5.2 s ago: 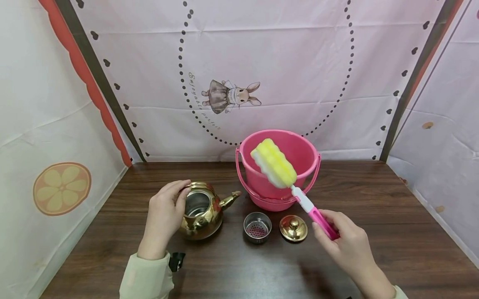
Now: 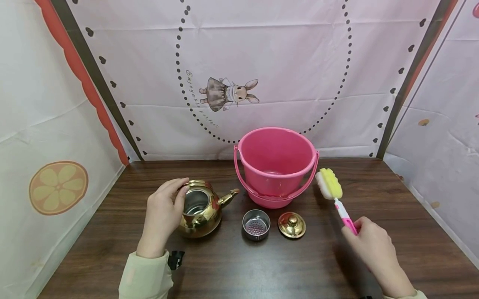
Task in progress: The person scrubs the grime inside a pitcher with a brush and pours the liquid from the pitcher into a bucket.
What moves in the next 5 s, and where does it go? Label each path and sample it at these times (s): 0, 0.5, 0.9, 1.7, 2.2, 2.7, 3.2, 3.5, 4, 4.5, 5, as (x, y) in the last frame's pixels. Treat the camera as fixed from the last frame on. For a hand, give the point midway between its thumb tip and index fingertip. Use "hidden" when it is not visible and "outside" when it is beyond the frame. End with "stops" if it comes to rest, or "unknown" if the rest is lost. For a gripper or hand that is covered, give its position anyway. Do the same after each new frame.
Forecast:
yellow sponge brush with pink handle: (338, 204) (336, 211) (333, 213) (331, 216) stops
right hand: (338, 228) (336, 232) (333, 235) (327, 242) (327, 243) (326, 245) (324, 242) (321, 234) (314, 233) (307, 232) (301, 229)

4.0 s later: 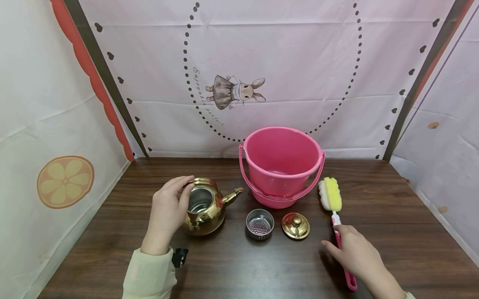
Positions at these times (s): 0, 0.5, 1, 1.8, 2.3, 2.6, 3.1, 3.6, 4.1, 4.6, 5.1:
right hand: (318, 234) (312, 233) (305, 230) (296, 227) (289, 225) (285, 224) (279, 224) (273, 224) (268, 222) (265, 221) (261, 220)

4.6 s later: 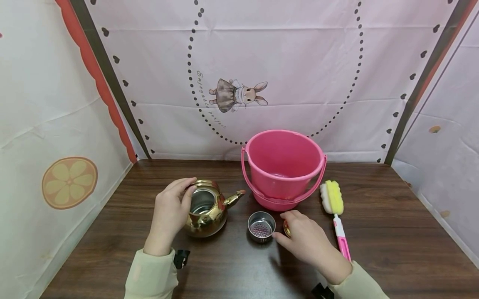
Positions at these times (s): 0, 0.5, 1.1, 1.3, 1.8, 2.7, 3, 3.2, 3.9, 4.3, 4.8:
left hand: (187, 182) (187, 181) (186, 181) (186, 181) (186, 181) (186, 181) (186, 181) (187, 181) (179, 183) (173, 187) (166, 189)
right hand: (267, 223) (262, 223) (256, 221) (254, 222) (246, 217) (232, 208) (226, 202) (223, 201) (213, 193) (213, 185) (208, 184)

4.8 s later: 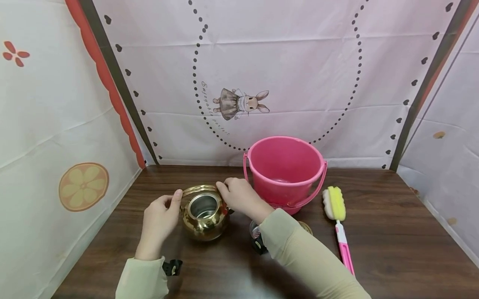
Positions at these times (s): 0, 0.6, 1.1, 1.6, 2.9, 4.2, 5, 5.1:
gold metal teapot pitcher: (205, 215) (204, 215) (205, 215) (205, 215) (207, 210) (206, 187) (222, 160) (225, 157)
left hand: (171, 193) (170, 197) (174, 195) (179, 196) (179, 188) (179, 159) (197, 127) (202, 123)
right hand: (211, 188) (208, 187) (203, 188) (201, 192) (202, 183) (206, 155) (225, 124) (229, 120)

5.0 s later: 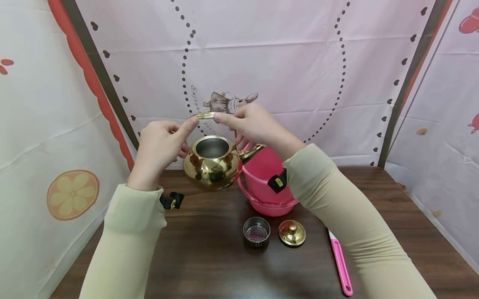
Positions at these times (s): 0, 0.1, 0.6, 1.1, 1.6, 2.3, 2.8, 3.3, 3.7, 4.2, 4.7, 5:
gold metal teapot pitcher: (213, 163) (216, 160) (243, 145) (266, 134) (271, 139) (270, 136) (269, 138) (269, 136) (271, 130) (272, 126) stops
left hand: (187, 131) (191, 126) (220, 115) (241, 115) (244, 126) (243, 137) (242, 146) (243, 150) stops
right hand: (214, 127) (219, 123) (247, 112) (270, 108) (276, 121) (276, 140) (278, 149) (278, 155) stops

